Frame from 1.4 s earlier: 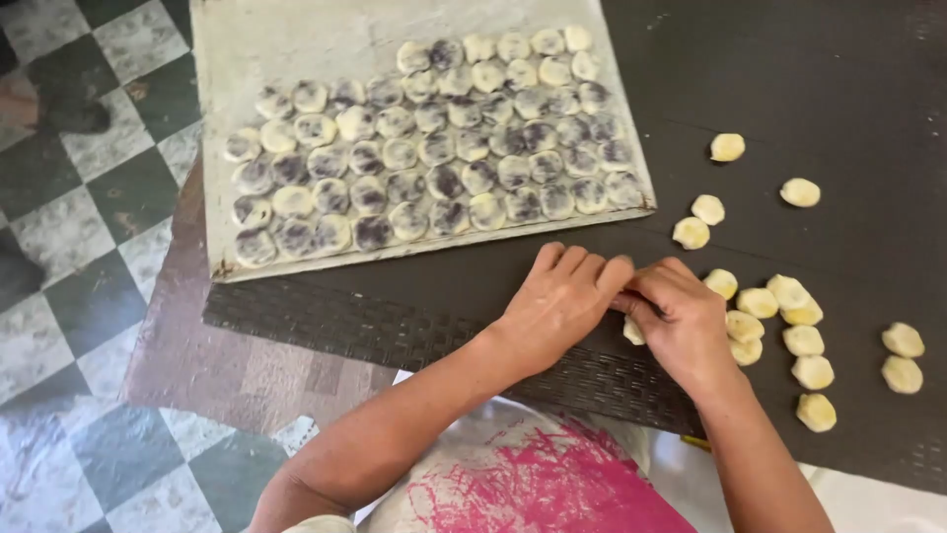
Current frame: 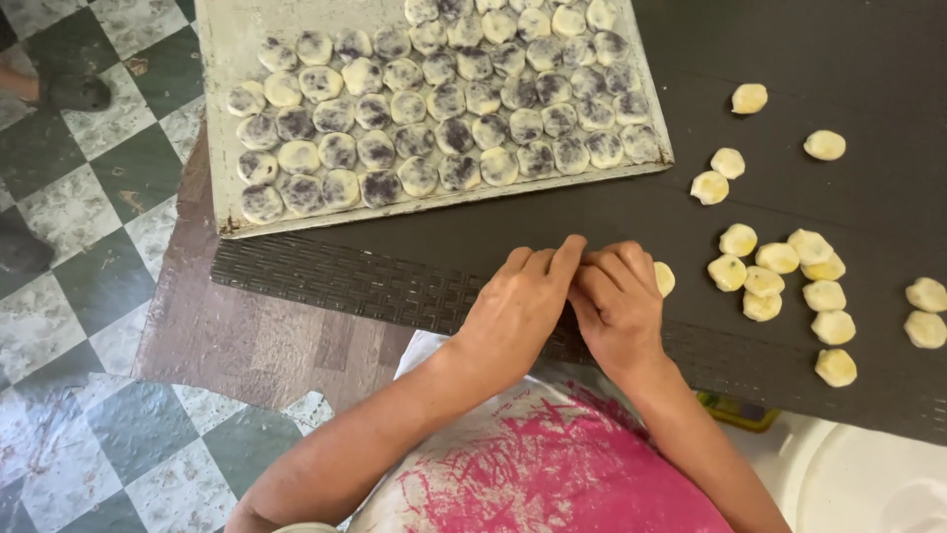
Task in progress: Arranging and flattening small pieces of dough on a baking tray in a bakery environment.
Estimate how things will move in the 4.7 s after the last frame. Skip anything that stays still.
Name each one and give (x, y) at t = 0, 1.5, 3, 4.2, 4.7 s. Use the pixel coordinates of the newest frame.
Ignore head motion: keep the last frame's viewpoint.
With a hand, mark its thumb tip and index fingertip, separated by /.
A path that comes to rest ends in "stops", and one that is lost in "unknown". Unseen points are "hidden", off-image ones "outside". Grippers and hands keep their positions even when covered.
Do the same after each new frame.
pale yellow dough piece: (661, 278) (661, 278) (661, 278) (661, 278) (672, 307)
left hand: (546, 283)/(579, 238) (487, 261)/(491, 222) (259, 88)/(257, 52) (658, 257)/(672, 228) (670, 316)/(675, 298)
right hand: (559, 269)/(570, 275) (493, 245)/(501, 161) (294, 64)/(285, 46) (694, 164)/(693, 150) (689, 182)/(700, 180)

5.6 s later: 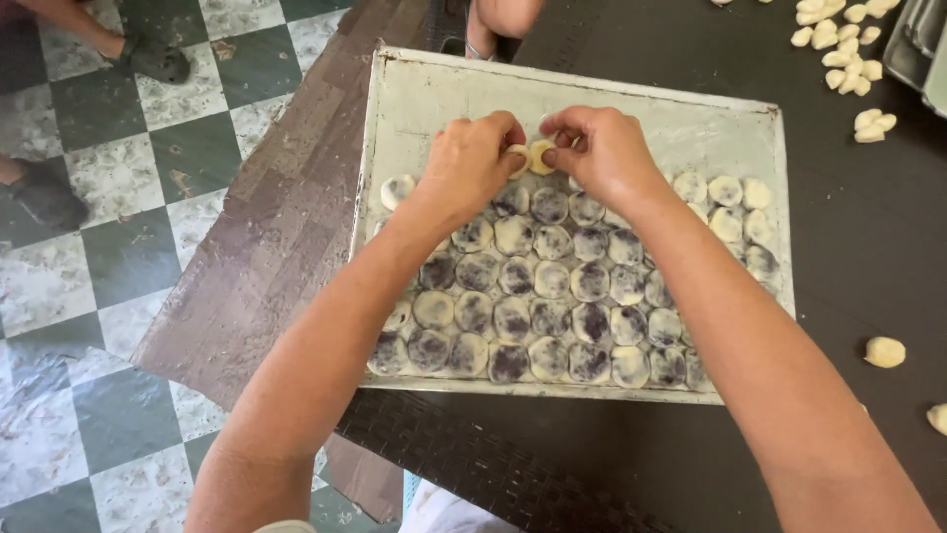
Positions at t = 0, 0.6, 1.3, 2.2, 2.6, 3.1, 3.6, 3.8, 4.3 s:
pale yellow dough piece: (842, 411) (842, 411) (842, 411) hidden hidden (433, 143) (441, 148) (443, 145) (449, 143)
pale yellow dough piece: (938, 419) (938, 419) (938, 419) (941, 401) (647, 224) (462, 143) (469, 147) stops
left hand: (520, 160)/(513, 149) (518, 169)/(528, 139) (492, 134)/(508, 105) (875, 403)/(876, 396) (594, 224)/(593, 206) (433, 144)/(425, 110) (446, 157)/(445, 135) (449, 158)/(439, 129) (453, 157)/(452, 129)
right hand: (543, 160)/(543, 133) (545, 178)/(540, 143) (462, 219)/(506, 145) (938, 397)/outside (661, 238)/(666, 213) (460, 143)/(452, 119) (510, 212)/(552, 150) (505, 204)/(551, 149) (437, 210)/(495, 135)

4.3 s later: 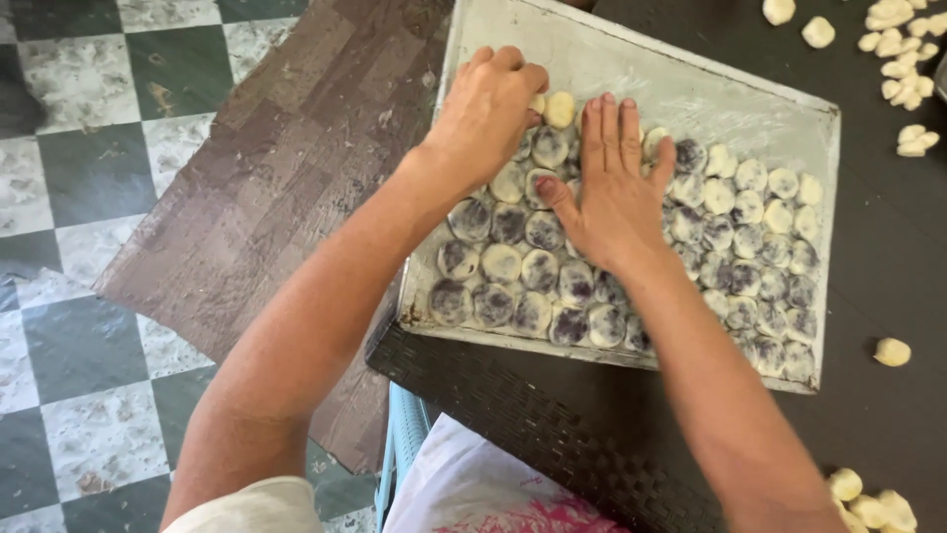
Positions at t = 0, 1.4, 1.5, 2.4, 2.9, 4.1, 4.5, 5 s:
metal baking tray: (627, 190) (587, 199) (584, 200) (631, 204) (631, 204) (601, 204) (671, 224) (659, 222)
pale yellow dough piece: (537, 104) (609, 94) stops
pale yellow dough piece: (891, 352) (891, 352) (860, 334) (475, 104) (492, 106) (598, 72) stops
left hand: (531, 120)/(538, 89) (438, 172)/(423, 134) (431, 171)/(413, 136) (459, 83)/(472, 45) (481, 104)/(491, 93) (392, 158)/(411, 123) (491, 86)/(509, 59) (789, 247)/(825, 229)
right hand: (534, 173)/(593, 102) (806, 253)/(791, 216) (893, 317)/(923, 281) (483, 95)/(481, 82) (507, 123)/(506, 90) (704, 214)/(770, 176) (826, 385)/(826, 403) outside

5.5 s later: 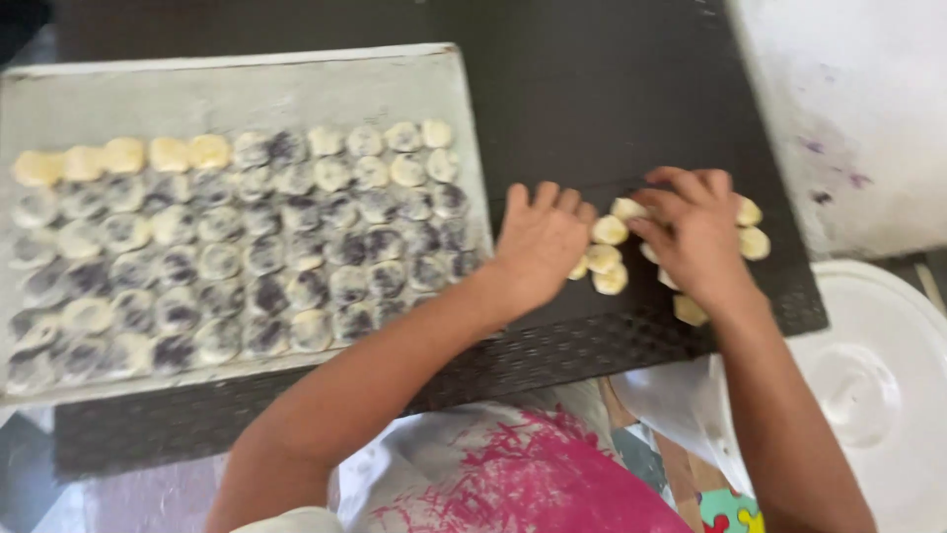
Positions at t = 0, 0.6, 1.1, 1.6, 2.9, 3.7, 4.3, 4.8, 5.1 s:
pale yellow dough piece: (451, 209) (399, 87) (393, 95) (393, 98) (411, 104) (396, 103) stops
pale yellow dough piece: (627, 210) (436, 77) (430, 100) stops
left hand: (581, 231)/(581, 222) (399, 78)/(400, 74) (418, 154)/(416, 118) (369, 95)/(373, 70) (417, 112)/(421, 81) (344, 379)/(338, 359) (313, 365)/(318, 366) (322, 369)/(320, 362) (324, 363)/(319, 357)
right hand: (634, 225)/(638, 202) (445, 75)/(450, 67) (437, 141)/(427, 119) (355, 202)/(386, 119) (389, 144)/(418, 80) (383, 402)/(390, 303) (374, 374)/(409, 275) (367, 285)/(391, 196) (348, 249)/(380, 161)

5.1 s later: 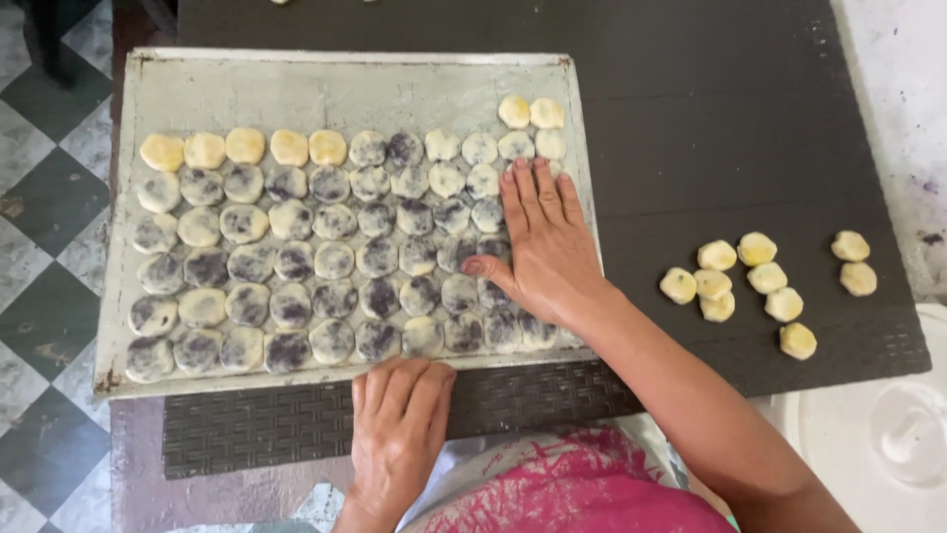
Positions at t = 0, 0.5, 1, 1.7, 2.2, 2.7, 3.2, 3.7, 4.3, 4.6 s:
pale yellow dough piece: (678, 286) (678, 286) (678, 286) (579, 160) (517, 81) (518, 86) (512, 90) (490, 77) stops
pale yellow dough piece: (716, 255) (716, 255) (716, 255) (602, 119) (536, 74) (538, 82) (526, 75) stops
left hand: (450, 377)/(447, 371) (455, 378)/(452, 372) (661, 286)/(673, 269) (545, 147)/(539, 124) (512, 99)/(511, 77) (511, 116)/(497, 95) (504, 98)/(497, 87) (379, 79)/(383, 63) outside (323, 6)/outside
right hand: (466, 260)/(505, 174) (471, 172)/(519, 99) (709, 230)/(706, 210) (608, 109)/(605, 97) (542, 79)/(542, 62) (543, 89)/(545, 71) (498, 126)/(536, 78) (465, 138)/(500, 69) outside (372, 8)/outside

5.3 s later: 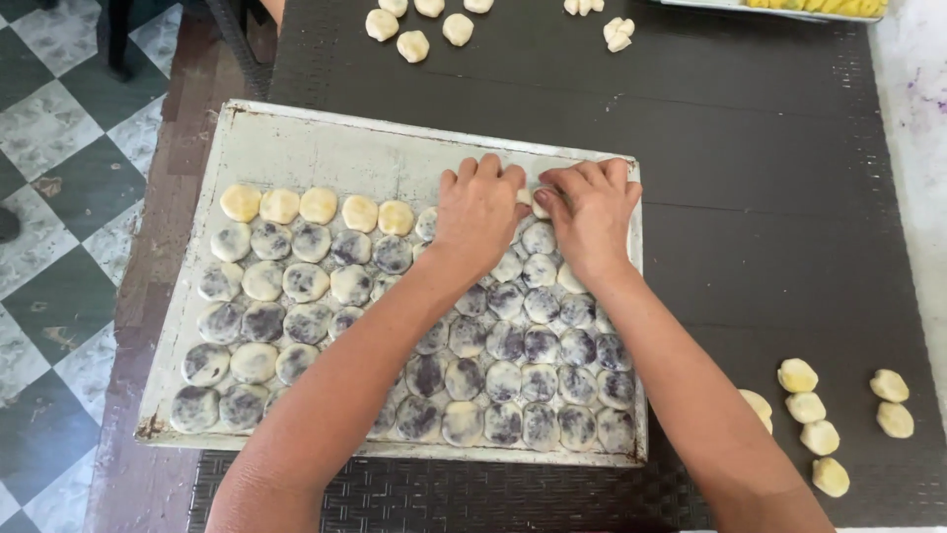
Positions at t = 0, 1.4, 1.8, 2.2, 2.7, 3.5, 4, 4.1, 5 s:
cream dough piece: (522, 197) (508, 196) (512, 193) (514, 195) (508, 195) (499, 195) stops
cream dough piece: (413, 46) (413, 46) (413, 46) (413, 46) (413, 46) (423, 43) (519, 158) (519, 163) (495, 160)
cream dough piece: (457, 28) (457, 28) (457, 28) (457, 28) (457, 28) (463, 37) (541, 162) (544, 166) (527, 159)
left hand: (524, 210)/(515, 189) (489, 202)/(488, 190) (499, 202)/(502, 182) (510, 204)/(510, 178) (436, 164)/(441, 141) (423, 49)/(407, 22) (516, 155)/(507, 138) (513, 162)/(508, 141) (425, 110)/(426, 96)
right hand: (538, 195)/(545, 182) (562, 238)/(609, 180) (526, 241)/(572, 178) (495, 260)/(540, 193) (453, 262)/(488, 187) (463, 43)/(470, 27) (543, 153)/(548, 144) (546, 158)/(551, 144) (462, 210)/(500, 152)

